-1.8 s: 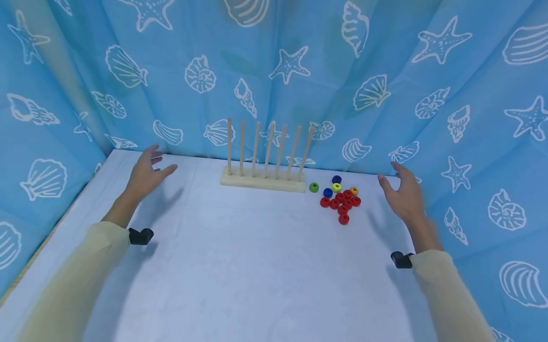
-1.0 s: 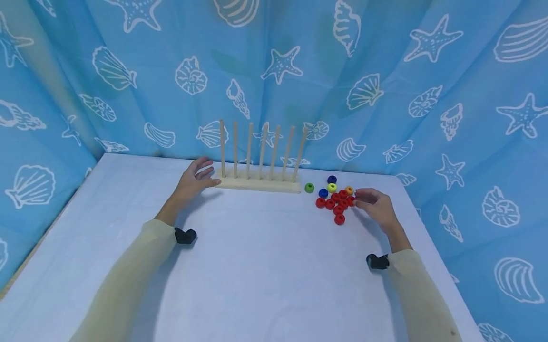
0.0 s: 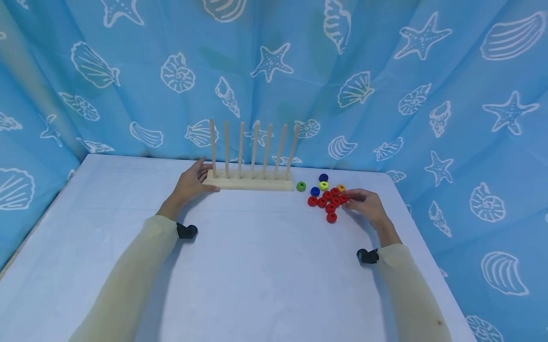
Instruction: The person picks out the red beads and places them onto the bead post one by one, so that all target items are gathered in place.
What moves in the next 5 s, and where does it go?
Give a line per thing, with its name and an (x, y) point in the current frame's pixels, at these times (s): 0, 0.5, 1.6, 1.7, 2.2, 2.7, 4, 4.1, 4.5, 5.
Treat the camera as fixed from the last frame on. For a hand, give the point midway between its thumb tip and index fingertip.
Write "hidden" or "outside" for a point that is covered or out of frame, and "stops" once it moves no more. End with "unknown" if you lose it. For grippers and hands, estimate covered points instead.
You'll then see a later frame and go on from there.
wooden stand with seven posts: (250, 181) (249, 183) (244, 191) stops
red bead: (343, 199) (343, 199) (344, 196) (344, 196) (335, 175) (310, 144) (290, 142) (289, 146) (285, 165) (282, 180)
left hand: (219, 172) (216, 174) (208, 178) stops
right hand: (346, 197) (346, 197) (345, 196) (345, 196) (336, 173) (314, 143) (293, 141) (293, 144) (289, 163) (286, 177)

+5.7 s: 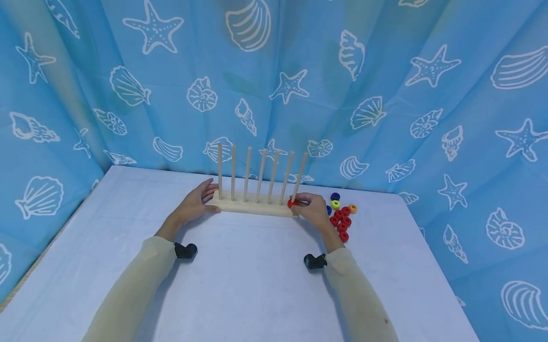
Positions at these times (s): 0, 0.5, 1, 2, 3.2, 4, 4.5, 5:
red bead: (346, 211) (346, 211) (346, 211) (345, 210) (346, 203) (342, 185) (331, 171) (318, 152)
right hand: (296, 201) (297, 198) (342, 185) (350, 205) (348, 202) (342, 183) (333, 171) (320, 152)

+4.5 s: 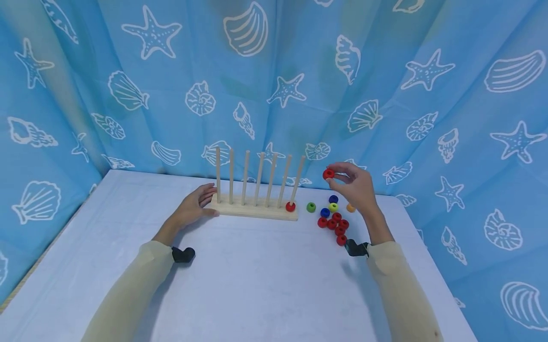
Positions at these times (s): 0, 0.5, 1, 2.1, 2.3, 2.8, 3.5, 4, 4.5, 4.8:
red bead: (329, 174) (315, 155) (307, 153) (297, 181) (295, 188) (294, 196) (292, 202) stops
right hand: (330, 173) (317, 154) (309, 154) (301, 178) (299, 185) (297, 193) (296, 199) (296, 199) (311, 185) (334, 189)

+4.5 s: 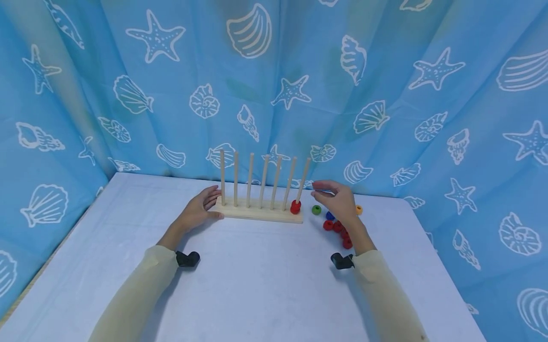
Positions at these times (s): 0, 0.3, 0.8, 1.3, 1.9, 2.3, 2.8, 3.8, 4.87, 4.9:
red bead: (351, 227) (351, 227) (351, 227) (351, 226) (352, 224) (356, 221) (357, 213) (332, 185) (310, 156) (310, 156)
right hand: (316, 188) (340, 192) (354, 214) (353, 221) (354, 220) (356, 216) (356, 210) (334, 184) (313, 156) (312, 156)

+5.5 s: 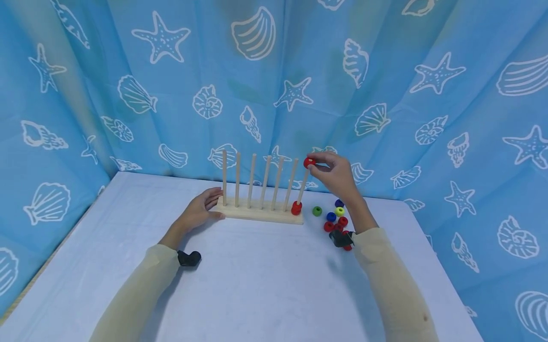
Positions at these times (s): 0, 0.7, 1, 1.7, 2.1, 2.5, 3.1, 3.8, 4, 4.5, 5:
red bead: (309, 162) (308, 168) (306, 178) (299, 197) stops
right hand: (311, 163) (310, 168) (308, 176) (303, 196) (302, 199) (302, 199) (328, 198) (348, 218) stops

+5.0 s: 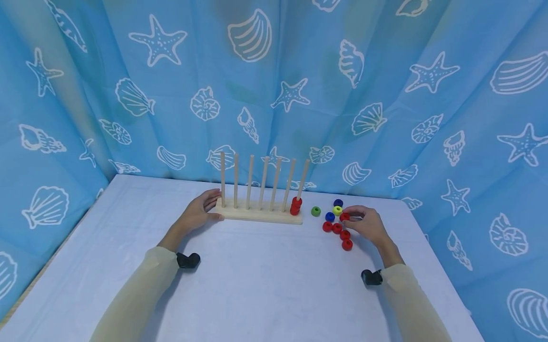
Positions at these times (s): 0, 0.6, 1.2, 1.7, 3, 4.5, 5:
red bead: (344, 217) (344, 207) (335, 193) (323, 172) (306, 169) (298, 195) (298, 195)
right hand: (345, 214) (343, 205) (336, 191) (325, 171) (307, 168) (301, 192) (301, 193)

